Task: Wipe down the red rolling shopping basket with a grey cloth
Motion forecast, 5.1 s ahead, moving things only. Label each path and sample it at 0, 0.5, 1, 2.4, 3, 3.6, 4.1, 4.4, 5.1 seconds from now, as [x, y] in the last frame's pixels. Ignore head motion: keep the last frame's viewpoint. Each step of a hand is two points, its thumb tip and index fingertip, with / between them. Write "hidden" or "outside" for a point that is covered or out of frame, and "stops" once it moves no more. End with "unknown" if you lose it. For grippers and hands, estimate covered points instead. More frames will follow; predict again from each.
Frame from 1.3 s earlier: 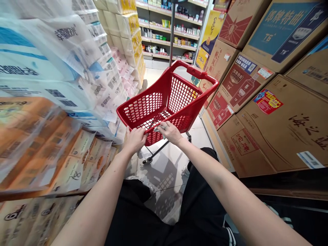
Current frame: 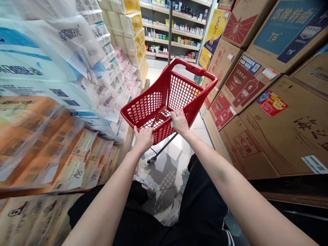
red rolling shopping basket: [167, 105] [173, 104] [177, 102] [169, 104] [165, 105] [164, 103] [163, 101] [163, 101] [159, 102]
grey cloth: [172, 120] [173, 127] [180, 123] [186, 124] [187, 126] [185, 113] [185, 119] [189, 125] [184, 125]
left hand: [153, 134]/[154, 134] [163, 139]/[164, 135] [170, 135]/[169, 134] [172, 138]/[174, 131] [161, 138]/[156, 140] [167, 138]/[163, 141] [173, 134]/[169, 136] [174, 133]/[170, 135] [171, 132]/[168, 134]
right hand: [174, 117]/[170, 113] [174, 125]/[171, 124] [183, 122]/[180, 118] [187, 121]/[188, 120] [177, 129]/[185, 121] [183, 117]/[188, 108] [185, 117]/[190, 113] [187, 122]/[192, 122] [185, 130]/[185, 119]

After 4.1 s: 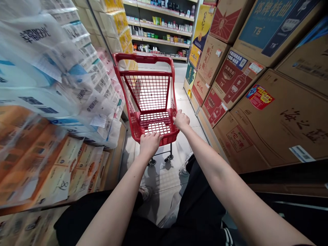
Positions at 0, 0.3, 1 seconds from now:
grey cloth: [175, 119] [179, 125] [173, 126]
right hand: [174, 117]/[180, 112] [176, 122]/[182, 122] [174, 130]/[174, 119]

